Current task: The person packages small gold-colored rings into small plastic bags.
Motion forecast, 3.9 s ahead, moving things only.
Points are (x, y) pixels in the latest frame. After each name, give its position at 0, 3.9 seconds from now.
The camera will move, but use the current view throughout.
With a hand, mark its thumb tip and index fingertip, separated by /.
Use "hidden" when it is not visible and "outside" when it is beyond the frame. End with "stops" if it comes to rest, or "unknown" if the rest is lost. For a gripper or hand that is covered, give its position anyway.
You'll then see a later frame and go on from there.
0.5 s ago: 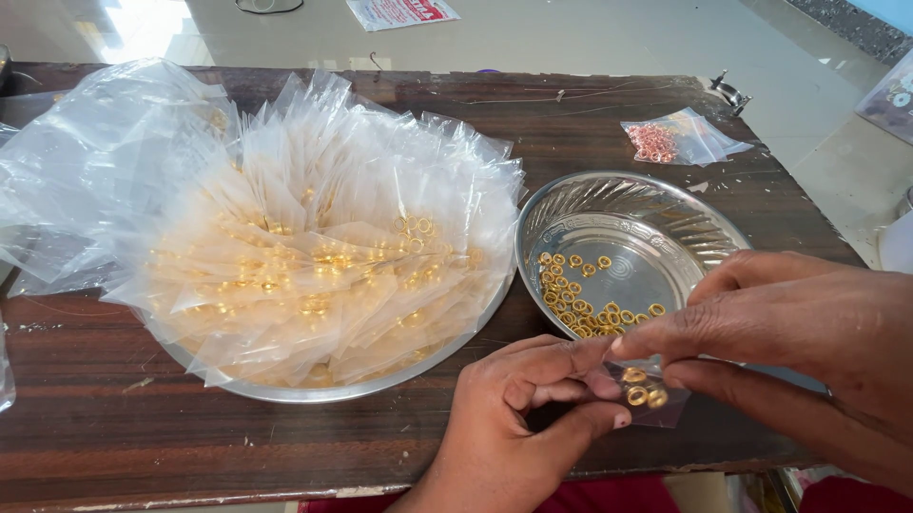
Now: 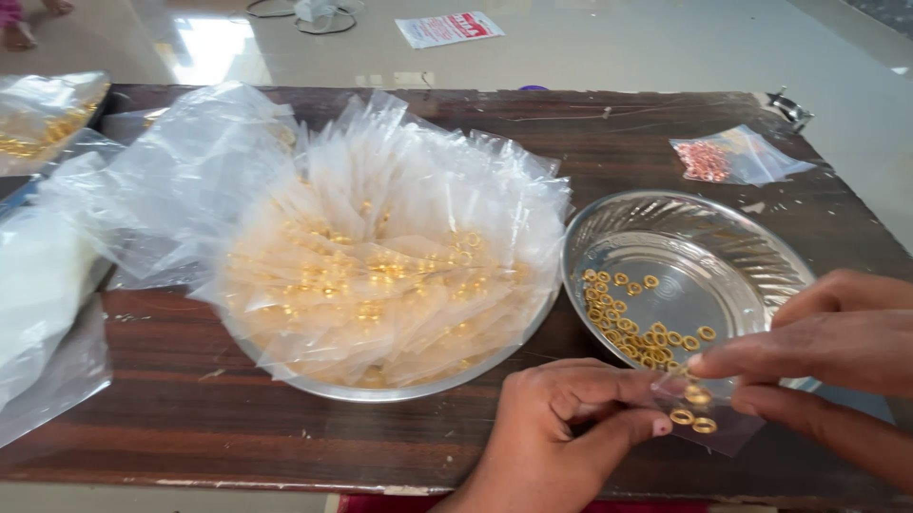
small clear bag of gold rings: (702, 409) (453, 319)
left hand: (655, 425)/(661, 401) (436, 325)/(425, 287)
right hand: (757, 399)/(715, 353) (739, 412)/(736, 395)

